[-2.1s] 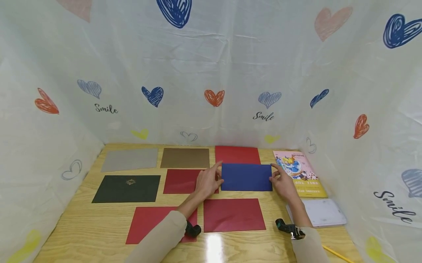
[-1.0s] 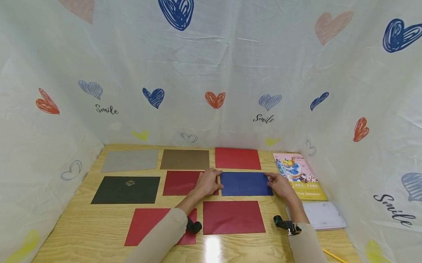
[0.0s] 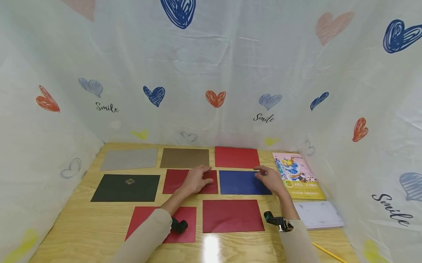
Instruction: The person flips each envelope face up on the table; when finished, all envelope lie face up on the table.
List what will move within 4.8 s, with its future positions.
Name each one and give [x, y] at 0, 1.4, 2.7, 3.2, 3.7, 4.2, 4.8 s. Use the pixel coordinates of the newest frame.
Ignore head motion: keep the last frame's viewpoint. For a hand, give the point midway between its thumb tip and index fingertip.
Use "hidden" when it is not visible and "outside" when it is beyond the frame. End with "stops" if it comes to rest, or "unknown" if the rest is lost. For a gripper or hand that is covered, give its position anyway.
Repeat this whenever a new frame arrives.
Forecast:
left hand: [209, 175] [97, 182] [90, 183] [89, 183] [83, 185] [82, 185] [88, 182]
right hand: [252, 173] [154, 189] [153, 193] [157, 193] [154, 194] [154, 194] [152, 188]

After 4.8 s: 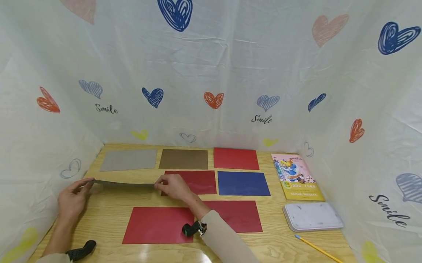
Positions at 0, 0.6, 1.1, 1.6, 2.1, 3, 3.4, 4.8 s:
left hand: [87, 182] [87, 182] [89, 188] [90, 188] [89, 188] [100, 177] [142, 160] [158, 161]
right hand: [151, 189] [148, 188] [149, 192] [150, 193] [150, 193] [159, 178] [196, 159] [206, 165]

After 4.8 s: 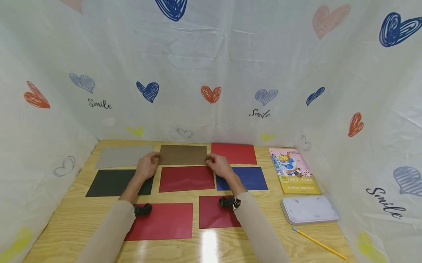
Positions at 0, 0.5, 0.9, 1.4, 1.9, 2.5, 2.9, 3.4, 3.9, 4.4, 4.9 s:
right hand: [203, 161] [204, 160] [204, 161] [207, 158] [205, 158] [206, 158] [207, 158] [207, 158] [206, 158] [206, 154] [206, 152]

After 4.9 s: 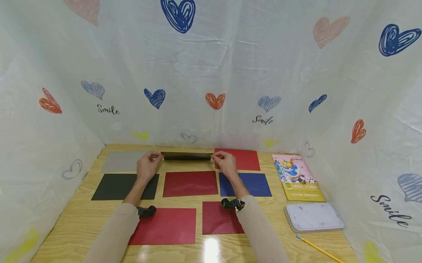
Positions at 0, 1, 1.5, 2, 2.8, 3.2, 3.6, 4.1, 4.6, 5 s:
left hand: [158, 157] [161, 159] [163, 162] [163, 163] [164, 164] [163, 164] [173, 162] [201, 164] [214, 167] [215, 168]
right hand: [210, 157] [208, 161] [208, 163] [208, 165] [208, 165] [208, 164] [217, 160] [251, 161] [258, 166] [258, 167]

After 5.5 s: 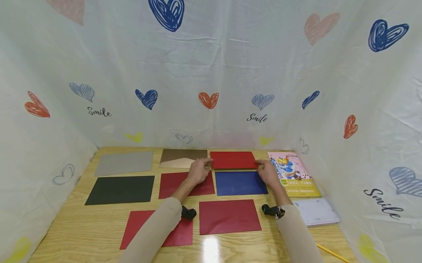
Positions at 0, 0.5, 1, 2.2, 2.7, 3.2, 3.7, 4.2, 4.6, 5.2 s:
bright red envelope: [233, 160] [234, 159] [235, 158] [235, 157] [233, 151] [233, 160] stops
left hand: [209, 165] [211, 162] [212, 159] [210, 161] [210, 165] [211, 168] [210, 168] [196, 162] [176, 162] [152, 165]
right hand: [256, 165] [256, 159] [257, 154] [257, 156] [251, 162] [252, 163] [250, 162] [232, 159] [212, 162] [183, 167]

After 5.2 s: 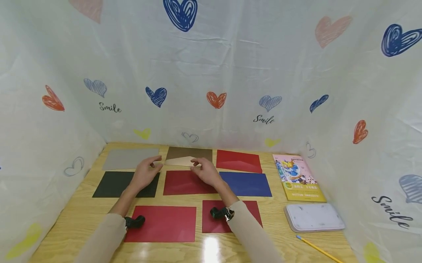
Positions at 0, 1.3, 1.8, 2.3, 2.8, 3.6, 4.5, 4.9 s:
left hand: [158, 162] [99, 164] [101, 165] [98, 162] [97, 164] [95, 167] [99, 160] [101, 157]
right hand: [188, 165] [156, 169] [151, 173] [152, 173] [153, 173] [154, 173] [156, 169] [159, 162]

